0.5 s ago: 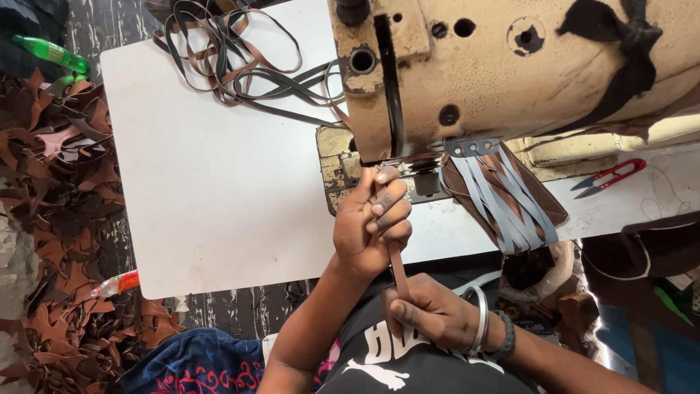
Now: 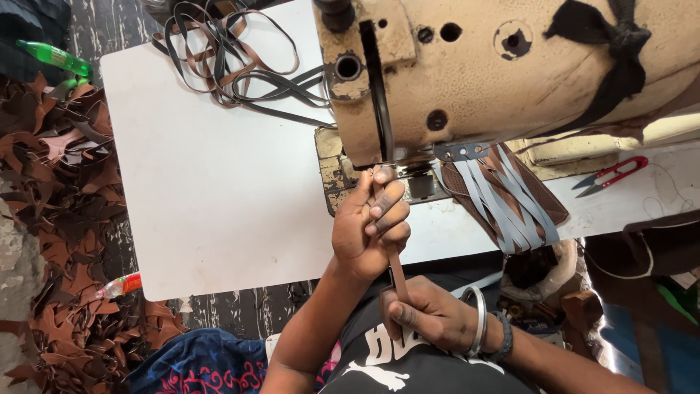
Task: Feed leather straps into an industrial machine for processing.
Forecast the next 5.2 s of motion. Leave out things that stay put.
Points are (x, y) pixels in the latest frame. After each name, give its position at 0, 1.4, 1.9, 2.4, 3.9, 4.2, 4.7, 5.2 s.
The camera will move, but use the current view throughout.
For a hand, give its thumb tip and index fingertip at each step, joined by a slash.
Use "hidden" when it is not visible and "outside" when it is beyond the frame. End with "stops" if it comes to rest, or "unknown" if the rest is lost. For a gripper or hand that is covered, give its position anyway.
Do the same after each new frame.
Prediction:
brown leather strap: (395, 260) (395, 258) (396, 258) (396, 257) (394, 254) (394, 254) (394, 251) (391, 232)
long black strap: hidden (392, 275) hidden hidden (402, 258) stops
right hand: (391, 305)/(403, 333) (391, 302)/(401, 330) (393, 299)/(402, 330) (393, 296)/(403, 328) (391, 285)/(398, 318) (390, 285)/(397, 317) (390, 286)/(397, 316) (386, 290)/(399, 317)

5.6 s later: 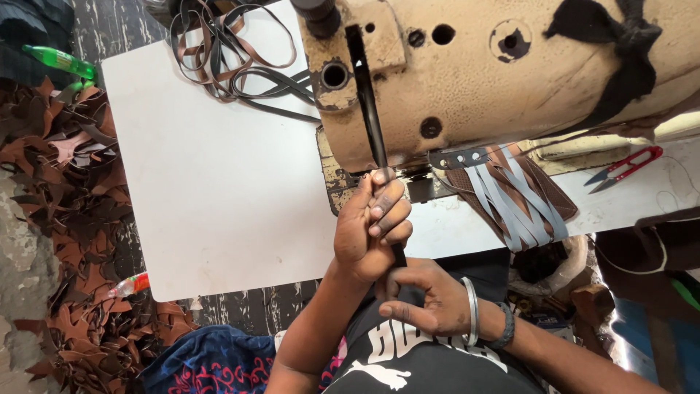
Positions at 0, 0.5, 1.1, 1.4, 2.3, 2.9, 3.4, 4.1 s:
long black strap: (398, 256) (379, 209) (377, 198) (377, 198) (377, 198) (377, 198) (393, 230) (395, 251)
brown leather strap with grey backing: hidden hidden (422, 239) (424, 265) (371, 248) (379, 229) (388, 236) (387, 243)
left hand: (367, 172)/(378, 184) (363, 183)/(381, 190) (417, 224)/(425, 214) (396, 210)/(417, 222) (372, 236)/(373, 221) (359, 217)/(348, 208) (373, 194)/(373, 189) (363, 175)/(385, 186)
right hand: (384, 313)/(406, 309) (419, 207)/(430, 187) (434, 237)/(432, 226) (461, 318)/(465, 312) (386, 247)/(380, 225) (384, 246)/(379, 240) (397, 284)/(399, 283) (399, 290)/(404, 300)

